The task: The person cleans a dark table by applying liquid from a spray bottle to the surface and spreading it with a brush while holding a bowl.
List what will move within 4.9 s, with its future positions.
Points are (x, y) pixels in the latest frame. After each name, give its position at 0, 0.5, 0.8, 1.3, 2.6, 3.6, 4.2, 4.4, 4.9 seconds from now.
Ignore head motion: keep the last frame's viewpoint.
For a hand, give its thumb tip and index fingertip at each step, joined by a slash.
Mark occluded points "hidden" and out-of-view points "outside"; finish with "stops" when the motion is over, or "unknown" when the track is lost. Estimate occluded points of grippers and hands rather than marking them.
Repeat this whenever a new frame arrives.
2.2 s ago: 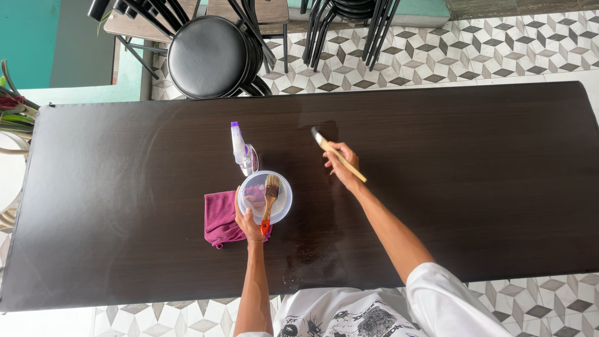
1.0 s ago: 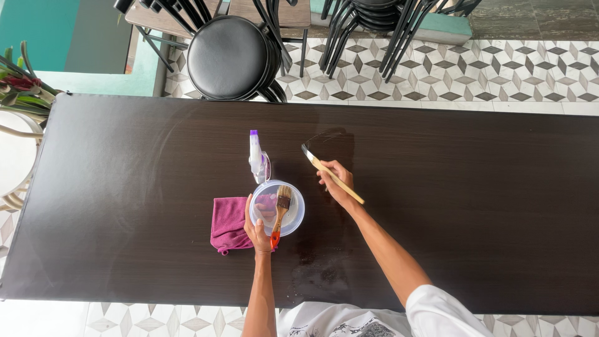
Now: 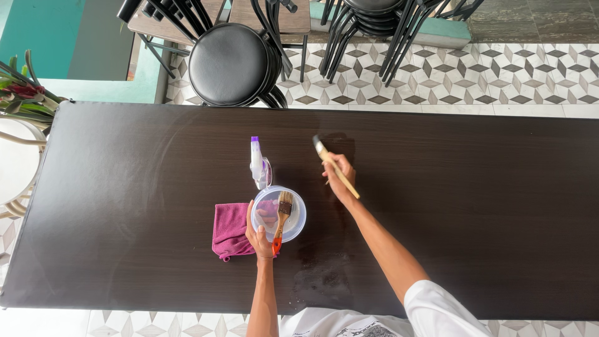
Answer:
long wooden-handled paintbrush: (336, 167) (330, 165) (343, 158) (351, 159) (348, 160) (355, 170) (360, 163) (351, 168) (335, 167)
right hand: (326, 161)/(326, 156) (321, 161)/(320, 155) (332, 154)/(331, 150) (340, 153)/(339, 148) (339, 153)/(339, 149) (344, 163)/(344, 160) (350, 155)/(350, 151) (339, 160)/(339, 156) (324, 161)/(324, 155)

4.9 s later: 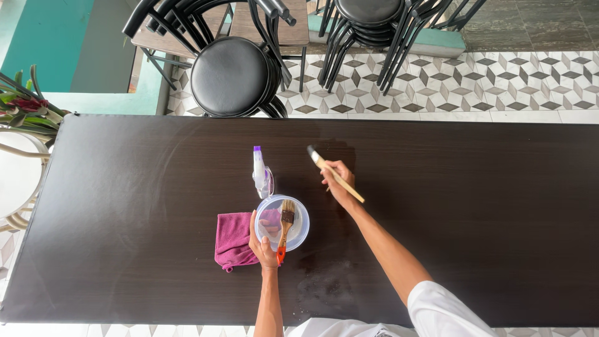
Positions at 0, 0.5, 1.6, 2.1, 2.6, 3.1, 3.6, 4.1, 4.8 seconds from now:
long wooden-handled paintbrush: (335, 175) (335, 173) (342, 167) (358, 174) (365, 173) (348, 171) (337, 170) (351, 165) (351, 172)
right hand: (324, 169)/(325, 164) (326, 166)/(326, 162) (334, 159)/(334, 155) (350, 166)/(350, 163) (357, 165)/(357, 162) (337, 167)/(336, 162) (326, 165)/(324, 158) (343, 157)/(343, 152) (340, 165)/(340, 159)

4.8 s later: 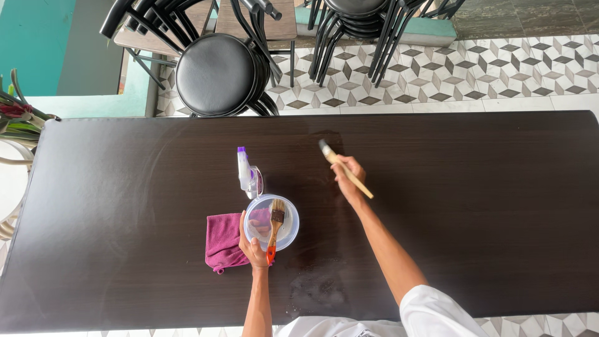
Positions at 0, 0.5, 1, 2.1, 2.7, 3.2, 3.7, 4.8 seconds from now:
long wooden-handled paintbrush: (345, 169) (354, 216) (352, 213) (349, 230) (371, 235) (373, 232) (383, 226) (359, 210)
clear plastic bowl with small red-tipped brush: (271, 222) (271, 227) (272, 234) (265, 233) (265, 233) (271, 236) (275, 240) (274, 241)
left hand: (252, 238)/(245, 213) (252, 242)/(244, 217) (252, 249)/(253, 226) (252, 248)/(253, 227) (251, 248)/(248, 227) (256, 249)/(252, 228) (256, 253)/(252, 230) (255, 257)/(249, 231)
right hand: (334, 163)/(334, 157) (342, 208)/(340, 201) (336, 209)/(335, 200) (336, 227)/(333, 219) (356, 232)/(352, 226) (358, 227)/(355, 221) (369, 221)/(366, 214) (347, 208)/(343, 200)

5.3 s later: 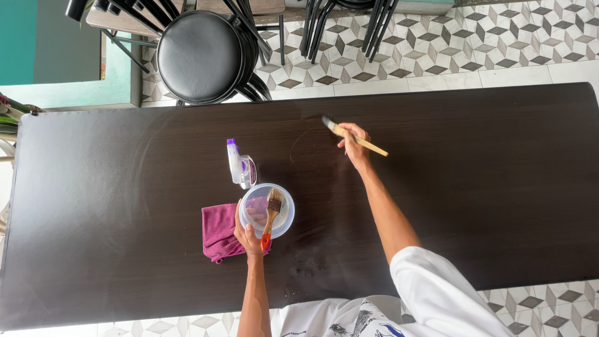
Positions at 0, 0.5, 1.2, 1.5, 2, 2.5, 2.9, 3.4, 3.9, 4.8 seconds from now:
long wooden-handled paintbrush: (354, 137) (358, 132) (326, 134) (332, 127) (323, 123) (328, 111) (331, 105) (317, 117) (332, 117) (328, 118)
right hand: (344, 131)/(338, 128) (344, 124)/(343, 122) (312, 128)/(311, 127) (318, 122)/(317, 122) (311, 123)/(310, 118) (311, 111)/(311, 109) (316, 107)/(315, 104) (303, 118)/(301, 113) (319, 114)/(318, 108) (317, 115)/(315, 110)

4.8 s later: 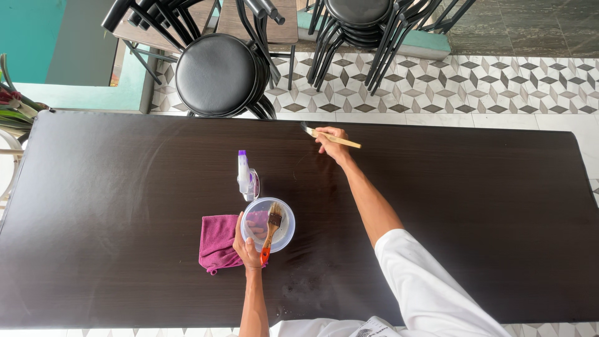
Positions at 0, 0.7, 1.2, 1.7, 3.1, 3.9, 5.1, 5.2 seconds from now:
long wooden-handled paintbrush: (330, 138) (344, 162) (354, 151) (367, 162) (358, 133) (355, 129) (353, 130) (350, 135)
right hand: (320, 134)/(319, 130) (333, 155)/(332, 150) (341, 146)/(340, 141) (350, 154)/(350, 151) (345, 131)/(343, 129) (346, 126)/(347, 124) (345, 139)/(345, 139) (343, 146)/(343, 147)

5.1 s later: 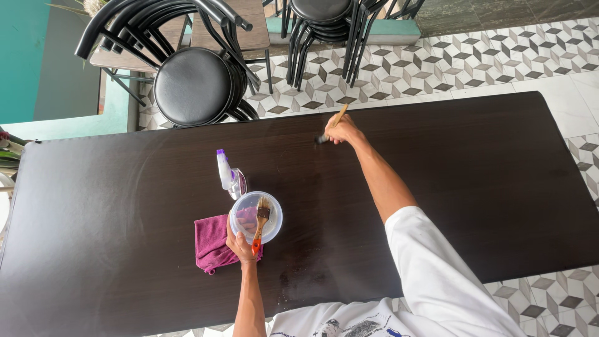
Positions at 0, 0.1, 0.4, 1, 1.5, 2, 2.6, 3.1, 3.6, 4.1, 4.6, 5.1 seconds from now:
long wooden-handled paintbrush: (333, 124) (331, 129) (333, 135) (334, 181) (336, 151) (352, 192) (383, 245) (387, 272) (379, 281) (376, 288) (367, 304) (389, 329)
clear plastic bowl with small red-tipped brush: (256, 217) (254, 216) (255, 215) (258, 206) (275, 229) (290, 256) (290, 294) (291, 312) (291, 336) (289, 336) (298, 327) (314, 317)
left hand: (238, 231)/(233, 212) (236, 229)/(233, 210) (236, 226)/(235, 211) (245, 218)/(236, 201) (262, 246)/(248, 228) (278, 275)/(264, 254) (278, 318)/(266, 292) outside/(268, 315) outside outside outside/(275, 331) outside/(286, 316)
right hand: (327, 133)/(327, 134) (325, 140)/(326, 141) (327, 143)/(327, 146) (334, 195)/(336, 196) (329, 153)/(327, 151) (346, 207)/(345, 210) (365, 251)/(361, 248) (369, 274)/(363, 269) (359, 283)/(352, 278) (360, 284)/(355, 276) (349, 300)/(342, 294) (370, 333)/(359, 315)

